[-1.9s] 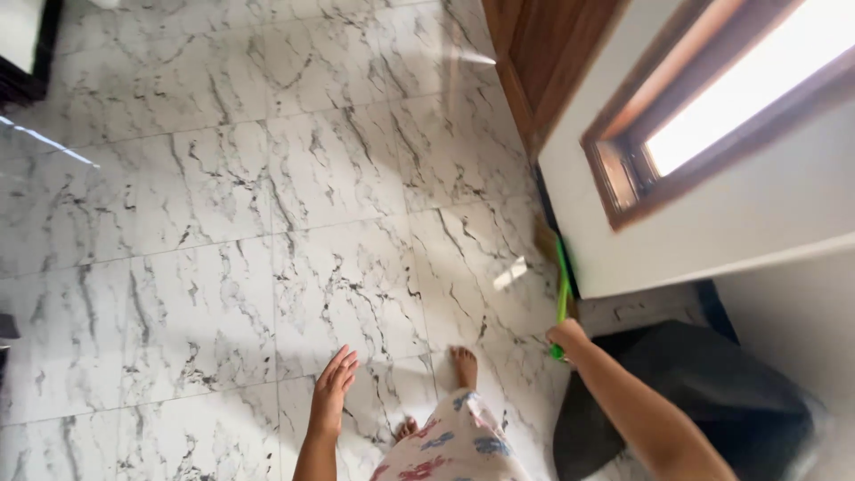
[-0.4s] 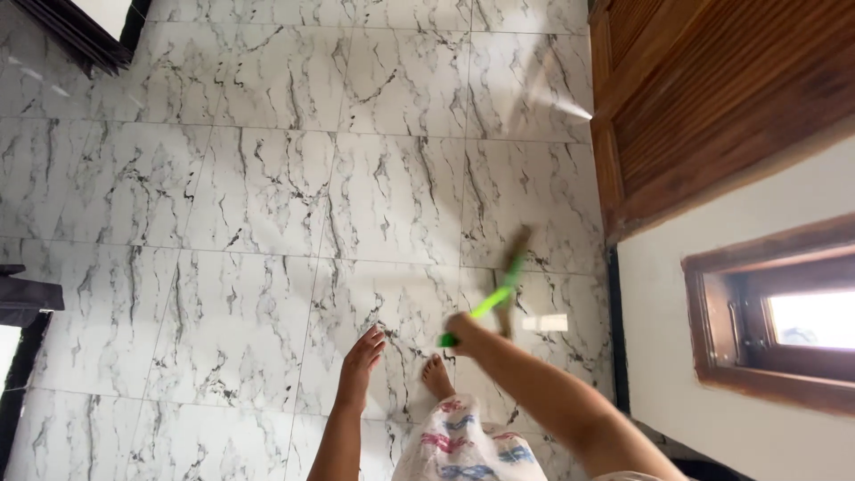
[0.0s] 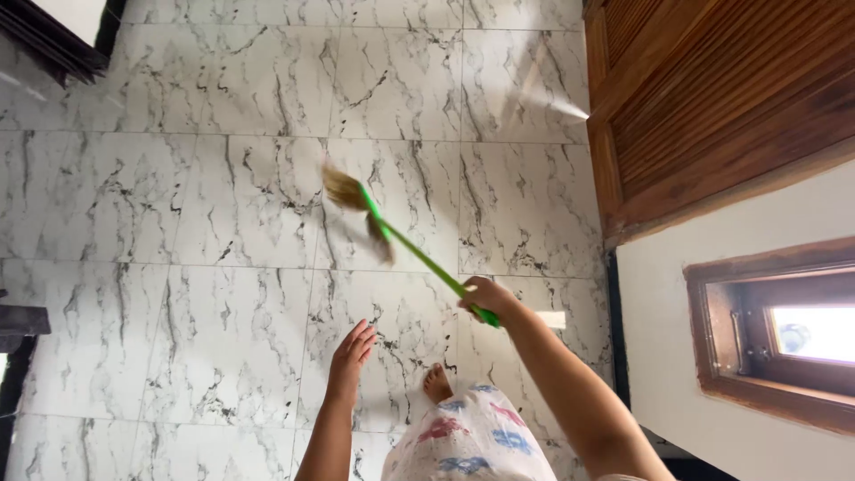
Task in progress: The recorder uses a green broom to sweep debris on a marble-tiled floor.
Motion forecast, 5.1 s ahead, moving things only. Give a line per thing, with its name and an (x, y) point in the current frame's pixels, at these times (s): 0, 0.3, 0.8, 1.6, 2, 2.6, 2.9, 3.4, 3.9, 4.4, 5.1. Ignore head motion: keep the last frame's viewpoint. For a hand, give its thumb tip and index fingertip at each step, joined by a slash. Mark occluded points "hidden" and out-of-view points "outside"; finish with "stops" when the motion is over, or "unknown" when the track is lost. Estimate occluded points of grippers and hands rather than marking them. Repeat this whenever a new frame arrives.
green broom: (401, 239) (558, 204) (470, 194) (594, 142) (467, 130) (495, 21) (583, 32) (404, 32) outside outside outside
left hand: (361, 333)/(366, 320) (375, 292)/(381, 280) (379, 241)/(383, 235) (407, 167)/(412, 164) (360, 137)/(367, 137) (379, 78)/(384, 80) (400, 36)/(400, 42) (408, 35)/(406, 39) outside outside outside
right hand: (460, 299)/(460, 290) (575, 288)/(582, 276) (437, 237)/(439, 220) (583, 198)/(590, 199) (437, 167)/(437, 174) (563, 80)/(566, 87) (558, 69)/(561, 75) (476, 63)/(474, 65) (576, 7)/(583, 8) (444, 44)/(450, 41) outside

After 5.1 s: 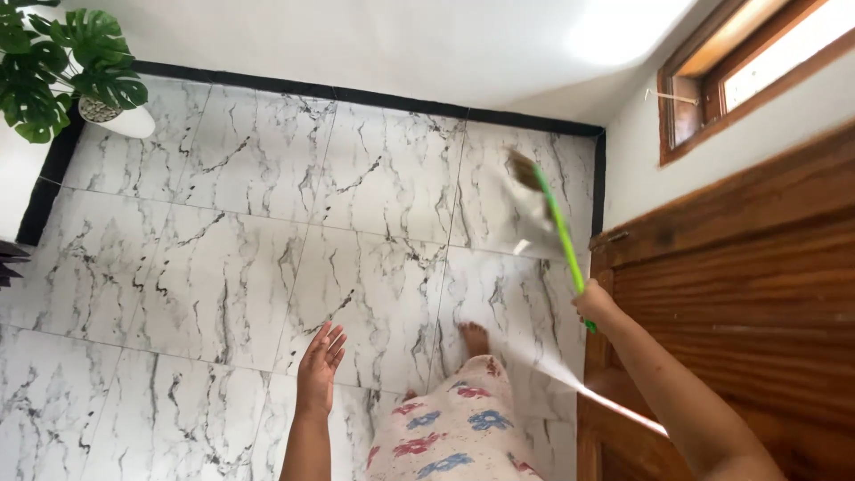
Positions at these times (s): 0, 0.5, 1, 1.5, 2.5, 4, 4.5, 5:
green broom: (558, 224) (416, 241) (463, 156) (549, 163) (481, 89) (215, 188) (191, 99) (234, 86)
left hand: (323, 338)/(328, 322) (348, 297)/(348, 287) (344, 278)/(344, 268) (318, 224)/(321, 220) (310, 164)/(307, 165) (213, 240)/(215, 241) (166, 244)/(169, 244) (158, 232)/(162, 236)
right hand: (570, 300)/(580, 293) (410, 305)/(412, 307) (553, 225)/(553, 215) (546, 216)/(544, 213) (502, 123)/(507, 126) (242, 203)/(249, 199) (273, 94)/(272, 91) (259, 137)/(261, 135)

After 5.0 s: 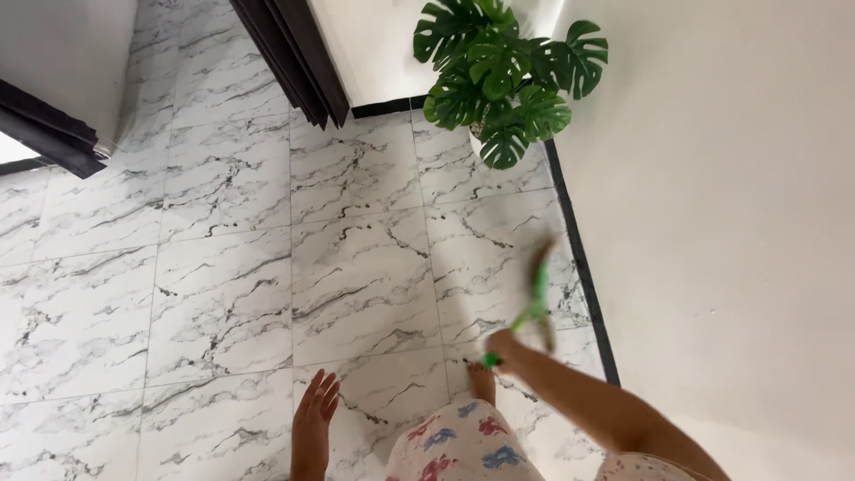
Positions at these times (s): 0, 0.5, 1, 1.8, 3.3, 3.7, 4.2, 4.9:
green broom: (533, 310) (474, 226) (505, 246) (546, 235) (352, 122) (391, 108) (309, 155) (387, 376)
left hand: (317, 388)/(323, 371) (376, 341)/(378, 326) (352, 361)/(352, 345) (312, 288)/(317, 276) (304, 219)/(302, 217) (287, 212)/(284, 208) (311, 288)/(304, 286) (390, 392)/(379, 389)
right hand: (485, 361)/(489, 358) (555, 264)/(554, 269) (490, 296)/(497, 295) (561, 284)/(565, 285) (374, 143)/(379, 144) (450, 139)/(449, 139) (368, 166)/(372, 161) (418, 326)/(422, 325)

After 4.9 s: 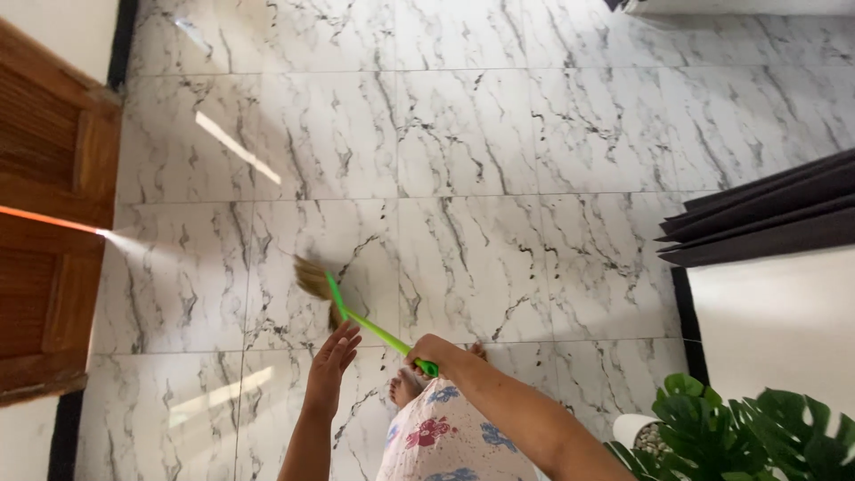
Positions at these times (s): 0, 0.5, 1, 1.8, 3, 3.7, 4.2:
green broom: (363, 322) (499, 264) (334, 262) (499, 159) (417, 86) (294, 54) (463, 14)
left hand: (341, 339)/(348, 322) (297, 355)/(314, 336) (272, 351)/(288, 333) (319, 230)/(328, 219) (225, 107)/(237, 102) (217, 66)/(227, 67) outside
right hand: (409, 360)/(410, 363) (540, 319)/(544, 309) (371, 310)/(370, 289) (523, 207)/(522, 204) (414, 132)/(432, 121) (346, 74)/(349, 76) (466, 54)/(471, 49)

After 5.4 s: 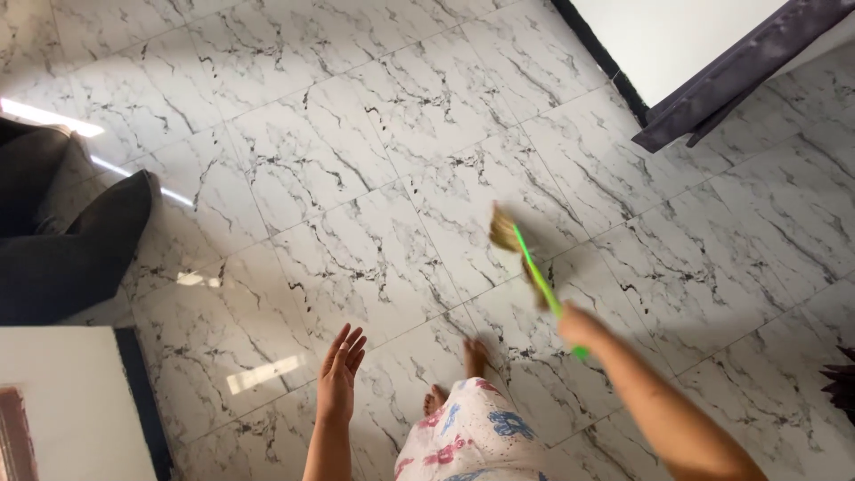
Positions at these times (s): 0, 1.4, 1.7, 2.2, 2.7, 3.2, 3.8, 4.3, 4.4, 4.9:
green broom: (536, 274) (495, 154) (335, 121) (426, 113) (401, 80) (330, 40) (496, 29) outside outside (499, 5)
left hand: (343, 345)/(349, 325) (333, 149)/(342, 142) (290, 129)/(301, 125) (268, 100)/(280, 98) (271, 67)/(284, 63) (267, 38)/(277, 39) outside outside outside outside
right hand: (562, 320)/(564, 306) (505, 214)/(515, 208) (364, 166)/(369, 162) (475, 145)/(477, 147) (420, 129)/(430, 124) (354, 68)/(356, 71) (479, 65)/(486, 70) (358, 16)/(362, 18) (376, 1)/(378, 8) (464, 18)/(469, 28)

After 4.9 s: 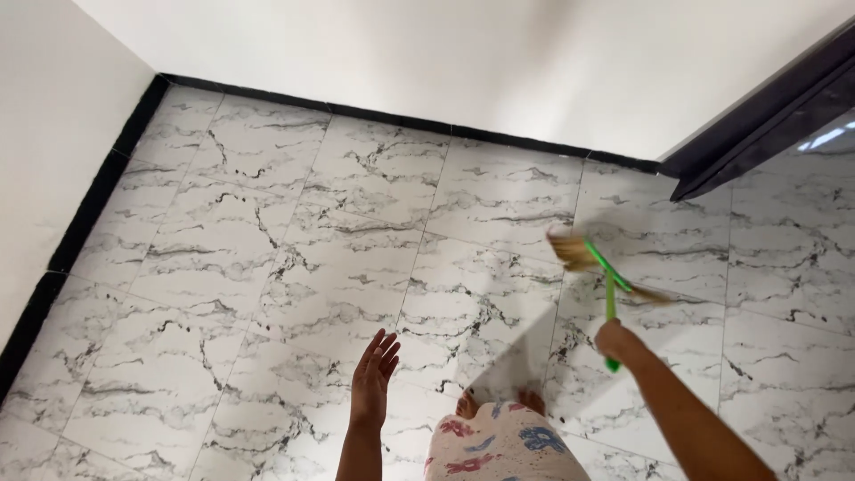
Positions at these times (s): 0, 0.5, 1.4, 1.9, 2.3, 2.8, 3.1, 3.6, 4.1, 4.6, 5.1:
green broom: (611, 287) (390, 225) (566, 163) (340, 127) (390, 99) (505, 114) (412, 115) (616, 169) (512, 142) (663, 155) (561, 161)
left hand: (376, 349)/(382, 330) (344, 316)/(350, 301) (380, 159)/(387, 150) (302, 136)/(311, 134) (298, 125)/(308, 126) (361, 67)/(373, 70) (391, 30)/(400, 32) (468, 26)/(475, 30) (512, 48)/(521, 53) (504, 41)/(512, 52) (564, 61)/(571, 71)
right hand: (600, 334)/(599, 328) (434, 269)/(437, 265) (589, 217)/(598, 215) (359, 161)/(363, 157) (433, 125)/(433, 130) (494, 161)/(507, 166) (433, 156)/(436, 159) (624, 210)/(619, 215) (514, 194)/(517, 196) (626, 182)/(634, 188) (554, 211)/(558, 211)

